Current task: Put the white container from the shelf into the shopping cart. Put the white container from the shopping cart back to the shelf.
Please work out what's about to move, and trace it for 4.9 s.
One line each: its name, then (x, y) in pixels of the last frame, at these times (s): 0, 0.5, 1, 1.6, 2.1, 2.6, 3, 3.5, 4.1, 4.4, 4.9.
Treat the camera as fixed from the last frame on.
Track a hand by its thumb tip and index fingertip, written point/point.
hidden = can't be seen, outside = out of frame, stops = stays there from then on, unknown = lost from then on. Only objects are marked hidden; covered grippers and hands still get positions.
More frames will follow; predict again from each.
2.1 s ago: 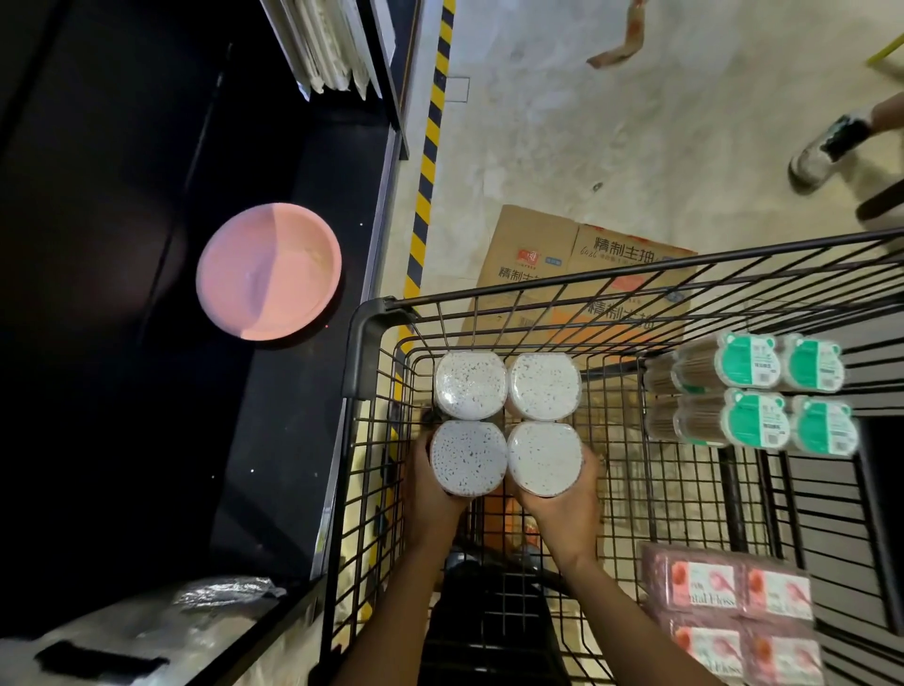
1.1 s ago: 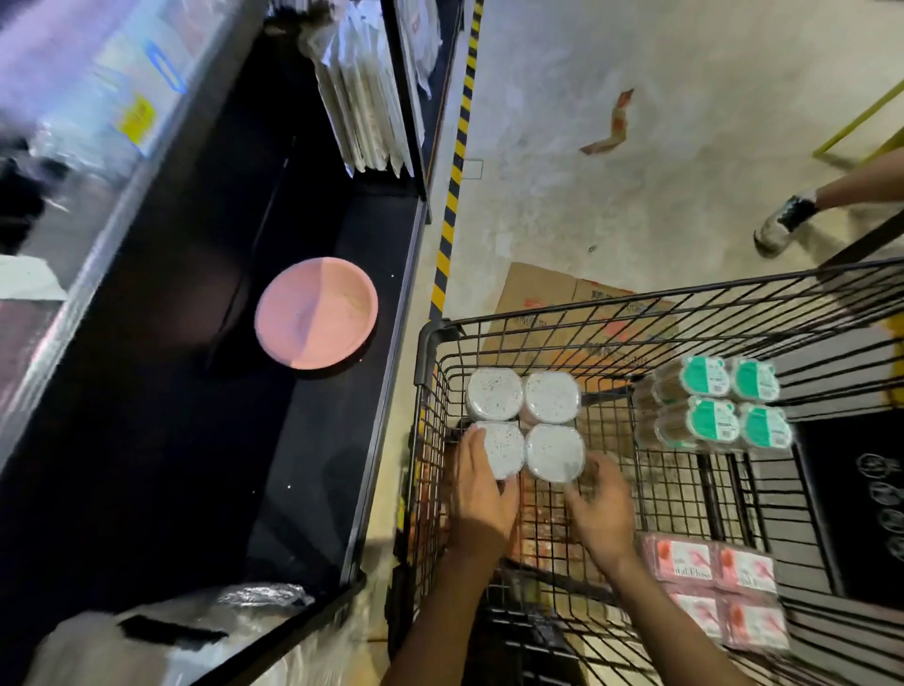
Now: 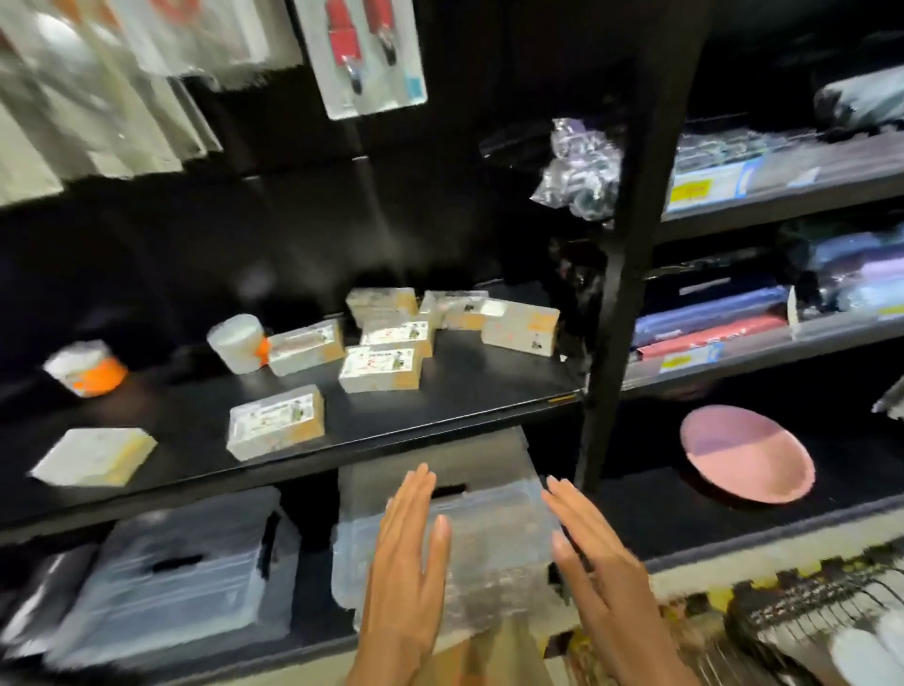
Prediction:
round white cotton swab container: (86, 368) (86, 368) (86, 368) (86, 368) (83, 365) (141, 358) (133, 361) (124, 367) (99, 357) (105, 342) (281, 411)
round white cotton swab container: (239, 344) (239, 344) (239, 344) (239, 344) (239, 344) (237, 341) (215, 345) (195, 354) (184, 356) (176, 340) (337, 465)
left hand: (449, 527)/(437, 468) (52, 583)/(53, 526) outside (42, 412)/(26, 392) (95, 385)/(71, 361) (155, 377)/(129, 350) (146, 380)/(124, 348) (132, 391)/(113, 354) (113, 377)/(107, 343) (119, 368)/(115, 328) (280, 468)/(282, 379)
right hand: (553, 539)/(535, 484) (185, 541)/(208, 482) (95, 463)/(112, 421) (124, 393)/(151, 366) (166, 383)/(182, 360) (206, 354)/(223, 336) (184, 357)/(204, 329) (150, 373)/(196, 334) (139, 374)/(175, 342) (136, 357)/(162, 317) (259, 485)/(368, 434)

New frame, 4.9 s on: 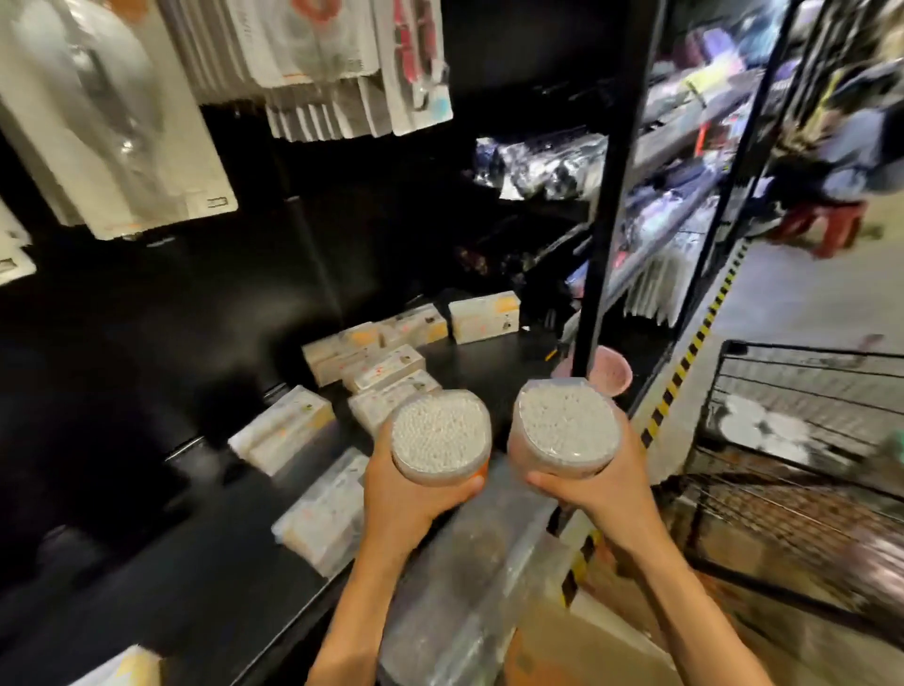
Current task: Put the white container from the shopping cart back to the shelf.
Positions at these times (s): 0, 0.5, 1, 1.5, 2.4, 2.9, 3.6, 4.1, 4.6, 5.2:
round white cotton swab container: (441, 437) (789, 405) (828, 341) (783, 365) (756, 391) stops
round white cotton swab container: (565, 427) outside outside (854, 383) (799, 414) stops
transparent rectangular swab box: (325, 512) (325, 512) (325, 512) (325, 512) (325, 512) (325, 512) (325, 512) (325, 512) (325, 512) (333, 483)
left hand: (483, 485)/(425, 406) (825, 457)/(780, 377) (862, 371)/(812, 326) (809, 385)/(775, 355) (779, 405)/(742, 385) (771, 406)/(738, 376) (779, 358)/(743, 343) (650, 424)/(602, 404) (379, 457)/(332, 463) (337, 475)/(299, 487)
right hand: (530, 480)/(573, 387) (902, 486)/outside (888, 395)/outside (825, 386)/(863, 375) (775, 419)/(813, 414) (811, 419)/(828, 420) (833, 356)/(806, 347) (712, 377)/(680, 361) (478, 398)/(463, 375) (406, 386)/(401, 375)

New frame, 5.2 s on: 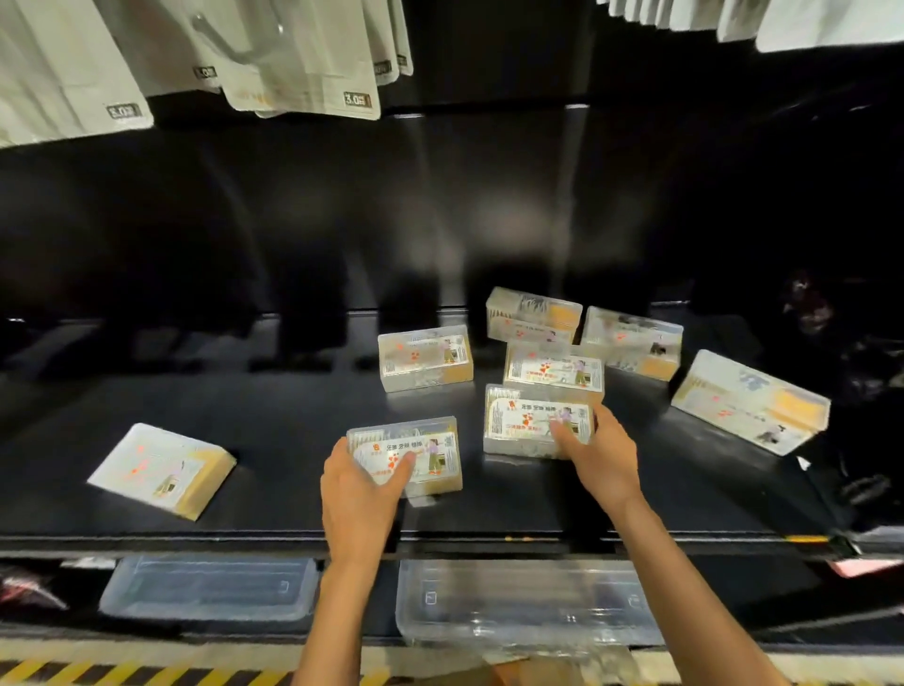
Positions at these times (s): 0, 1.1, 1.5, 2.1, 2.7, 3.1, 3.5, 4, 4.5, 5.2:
transparent rectangular swab box: (405, 457) (455, 463) (462, 465) (544, 446) outside outside outside outside outside outside
transparent rectangular swab box: (538, 421) (576, 478) (584, 477) (686, 542) outside outside outside outside outside outside
left hand: (412, 455)/(376, 437) (450, 469)/(435, 470) (462, 469)/(448, 461) (532, 469)/(528, 428) outside outside outside outside outside outside
right hand: (553, 420)/(562, 401) (584, 488)/(597, 475) (594, 492)/(602, 472) (700, 582)/(708, 538) outside outside outside outside outside outside

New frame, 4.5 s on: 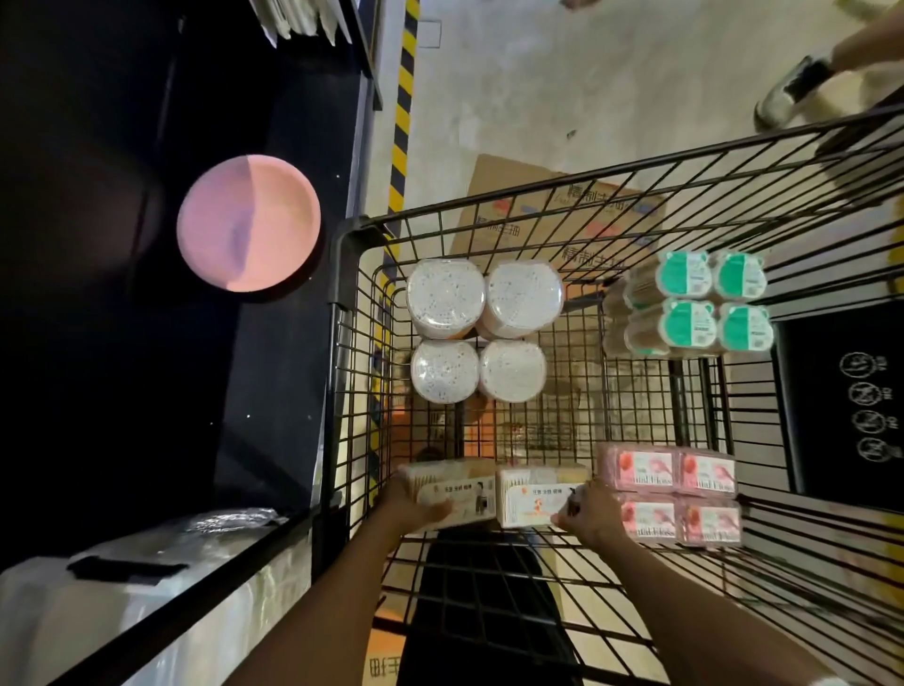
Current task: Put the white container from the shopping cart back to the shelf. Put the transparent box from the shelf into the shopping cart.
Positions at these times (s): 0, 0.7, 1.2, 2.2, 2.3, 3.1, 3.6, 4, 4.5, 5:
left hand: (450, 513)/(429, 485) (428, 508)/(410, 491) (409, 477)/(415, 494) unknown
right hand: (555, 516)/(565, 513) (554, 524)/(580, 499) (551, 512)/(559, 515) unknown

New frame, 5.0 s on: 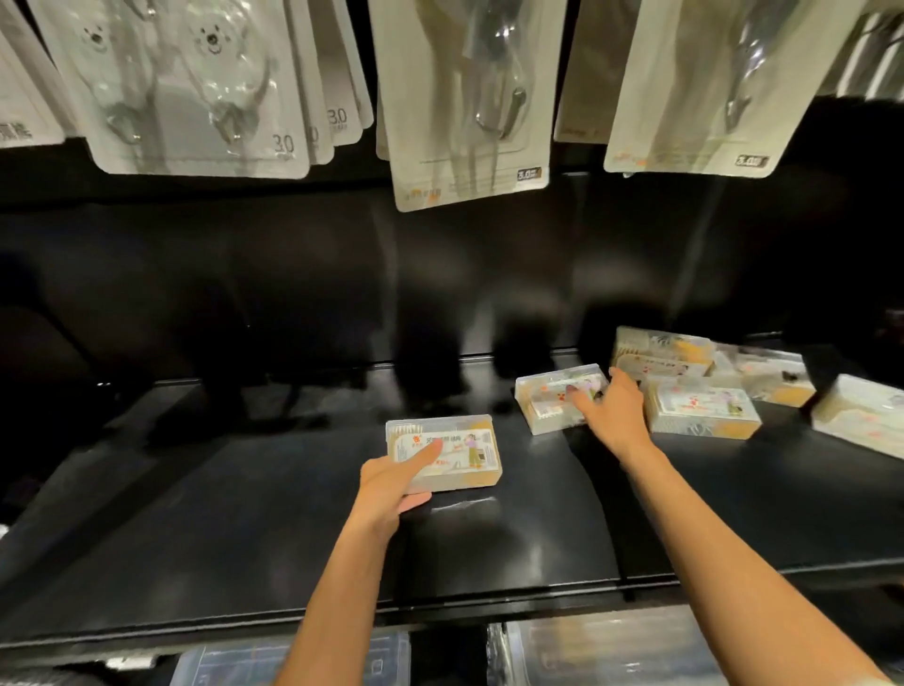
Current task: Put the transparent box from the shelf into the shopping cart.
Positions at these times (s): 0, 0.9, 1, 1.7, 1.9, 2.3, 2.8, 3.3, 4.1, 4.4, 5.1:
transparent rectangular swab box: (444, 453) (458, 434) (459, 436) (583, 478) (732, 558) outside outside outside outside outside outside
transparent rectangular swab box: (561, 397) (554, 409) (554, 416) (763, 589) outside outside hidden outside outside outside outside
left hand: (442, 446)/(433, 452) (459, 427)/(446, 434) (458, 428)/(446, 434) (582, 483)/(584, 469) (745, 575)/(734, 552) outside outside outside outside outside outside
right hand: (568, 393)/(605, 380) (551, 409)/(565, 411) (552, 411)/(566, 416) (766, 605)/(774, 581) outside outside unknown

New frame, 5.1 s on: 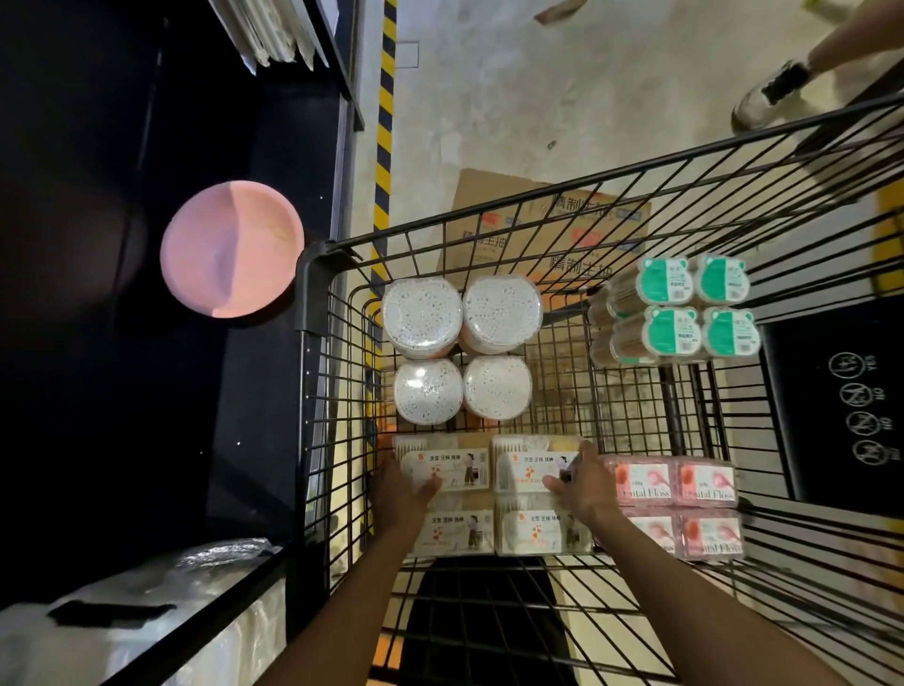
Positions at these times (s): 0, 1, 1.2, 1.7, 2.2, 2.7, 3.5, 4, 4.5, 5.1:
transparent rectangular swab box: (540, 464) (520, 471) (520, 471) hidden hidden hidden hidden hidden hidden hidden
left hand: (441, 480)/(407, 464) (439, 483)/(416, 438) (403, 518)/(378, 464) unknown
right hand: (544, 485)/(569, 450) (534, 458)/(538, 419) (483, 474)/(484, 421) unknown

